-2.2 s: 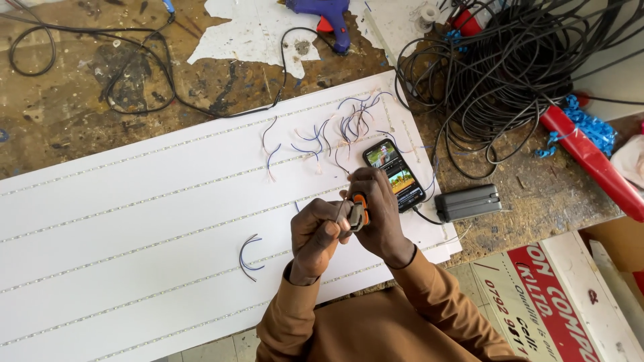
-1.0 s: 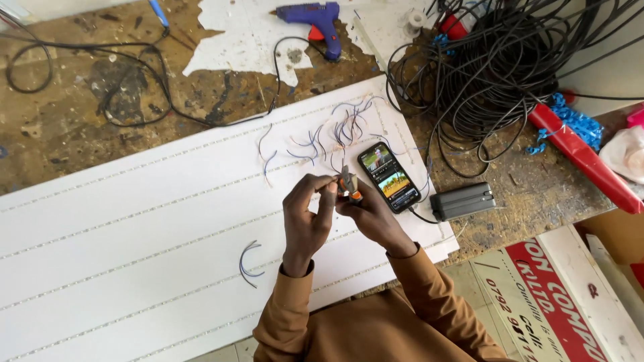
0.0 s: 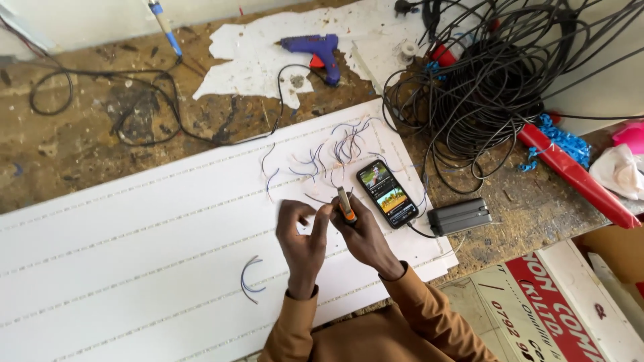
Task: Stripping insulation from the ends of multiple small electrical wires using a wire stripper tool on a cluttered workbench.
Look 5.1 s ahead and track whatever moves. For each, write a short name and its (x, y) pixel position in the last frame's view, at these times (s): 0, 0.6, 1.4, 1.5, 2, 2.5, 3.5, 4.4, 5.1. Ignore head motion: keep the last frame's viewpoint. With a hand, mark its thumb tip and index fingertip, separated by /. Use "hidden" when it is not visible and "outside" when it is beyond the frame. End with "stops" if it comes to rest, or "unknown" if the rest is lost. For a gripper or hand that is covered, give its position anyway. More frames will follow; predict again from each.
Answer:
orange and black pliers: (345, 205) (334, 208) (352, 209) (347, 218) (364, 189) (344, 215) (351, 228) (339, 221) (328, 208)
short dark wire: (316, 199) (311, 204) (290, 176) hidden hidden hidden hidden hidden hidden
short dark wire: (241, 280) (241, 280) (241, 280) (241, 280) (248, 266) (254, 254) (333, 235) (315, 207) (286, 190)
left hand: (326, 205)/(316, 220) (313, 207)/(320, 207) (274, 171)/(280, 172) (305, 165)/(309, 165) (255, 231)/(254, 221) (260, 255)/(261, 253) (343, 233)/(348, 235) (321, 216)/(328, 229) (293, 192)/(304, 201)
right hand: (335, 216)/(329, 209) (321, 231)/(320, 225) (335, 215)/(337, 215) (331, 220)/(338, 223) (351, 196)/(343, 196) (328, 228)/(322, 211) (334, 236)/(330, 218) (325, 222)/(329, 213) (320, 224)/(317, 212)

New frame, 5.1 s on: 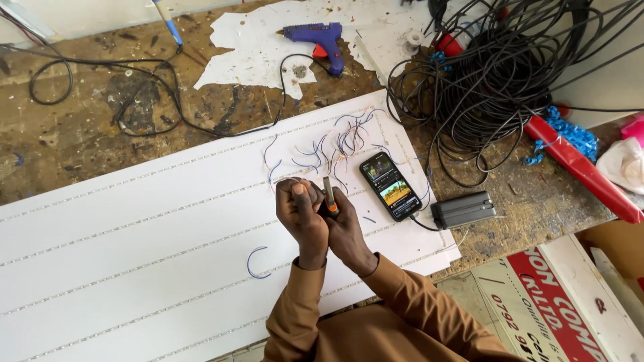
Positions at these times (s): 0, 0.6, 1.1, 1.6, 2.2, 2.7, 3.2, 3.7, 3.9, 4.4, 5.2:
orange and black pliers: (330, 198) (340, 197) (339, 189) (346, 192) (345, 200) (356, 193) (342, 217) (378, 175) (362, 196) (362, 176) (357, 184)
short dark wire: (288, 179) (286, 167) (333, 172) (329, 187) (319, 189) (274, 168) hidden hidden hidden hidden hidden
short blue wire: (249, 262) (249, 262) (249, 262) (249, 262) (249, 262) (249, 262) (249, 262) (285, 225) (302, 207) (338, 171) (347, 190)
left hand: (295, 182)/(306, 190) (289, 179)/(299, 182) (325, 189)/(330, 182) (336, 188)/(330, 182) (333, 190)/(338, 190) (279, 168)/(283, 168) (293, 171)/(292, 142) (262, 248)/(263, 246) (272, 230)/(274, 231) (334, 173)/(341, 171) (347, 180)/(351, 178)
right hand: (322, 214)/(319, 202) (320, 212)/(316, 193) (328, 209)/(322, 187) (340, 209)/(331, 200) (332, 216)/(325, 212) (342, 189)/(348, 185) (326, 221)/(329, 213) (356, 191)/(354, 162) (343, 209)/(339, 191) (345, 183)/(339, 174) (341, 190)/(335, 170)

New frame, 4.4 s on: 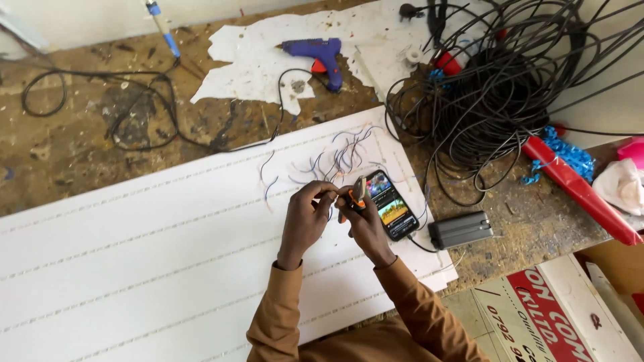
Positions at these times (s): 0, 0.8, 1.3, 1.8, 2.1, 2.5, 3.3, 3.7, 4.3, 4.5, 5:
orange and black pliers: (359, 195) (354, 206) (367, 220) (361, 229) (350, 226) (339, 222) (343, 219) (343, 218) (337, 225) (338, 225) (343, 225)
short blue wire: (335, 198) (345, 227) (367, 250) (347, 253) (329, 213) (299, 211) (334, 214) (326, 216) (315, 221) (316, 220) (321, 211)
left hand: (331, 193)/(338, 191) (345, 204)/(348, 202) (364, 229)/(364, 231) (352, 231)/(350, 235) (334, 217)/(341, 212) (310, 216)/(325, 217) (329, 214)/(332, 211) (333, 220)/(331, 226) (333, 228)/(325, 238) (333, 227)/(323, 239) (330, 219)/(334, 218)
right hand: (343, 202)/(336, 193) (338, 211)/(333, 191) (354, 230)/(349, 205) (350, 220)/(351, 215) (337, 231)/(336, 214) (324, 237)/(321, 226) (328, 242)/(325, 222) (330, 235)/(325, 225) (326, 237)/(328, 234) (330, 240)/(330, 237) (331, 244)/(327, 239)

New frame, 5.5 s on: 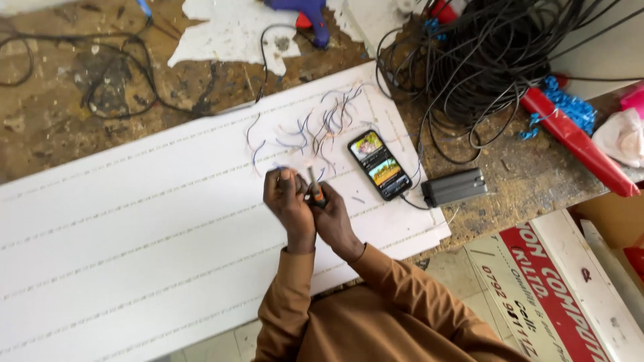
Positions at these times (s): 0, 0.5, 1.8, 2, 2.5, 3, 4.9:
orange and black pliers: (316, 190) (347, 195) (470, 120) (475, 107) hidden hidden hidden
left hand: (284, 170)/(296, 175) (280, 162)/(289, 164) (360, 171)/(361, 165) (380, 155)/(380, 149) (413, 16)/(405, 8) (369, 57)/(361, 52) (145, 39)/(135, 30)
right hand: (310, 206)/(307, 200) (331, 192)/(332, 189) (443, 142)/(455, 133) (439, 129)/(452, 110) (393, 25)/outside (389, 21)/outside (183, 75)/(191, 44)

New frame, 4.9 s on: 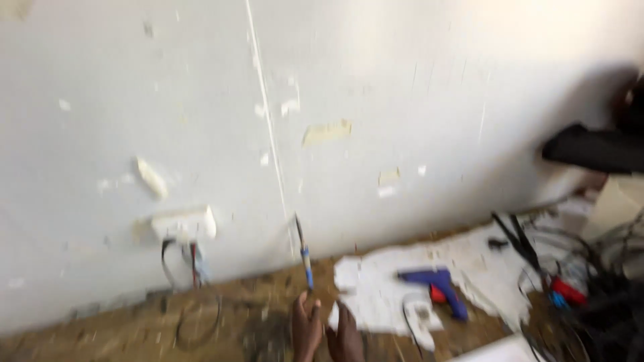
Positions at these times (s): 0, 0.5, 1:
blue-handled soldering iron: (305, 259) (325, 271) outside
left hand: (317, 297)/(305, 288) (340, 293)/(335, 302) outside
right hand: (327, 325)/(339, 299) (357, 307)/(350, 299) outside

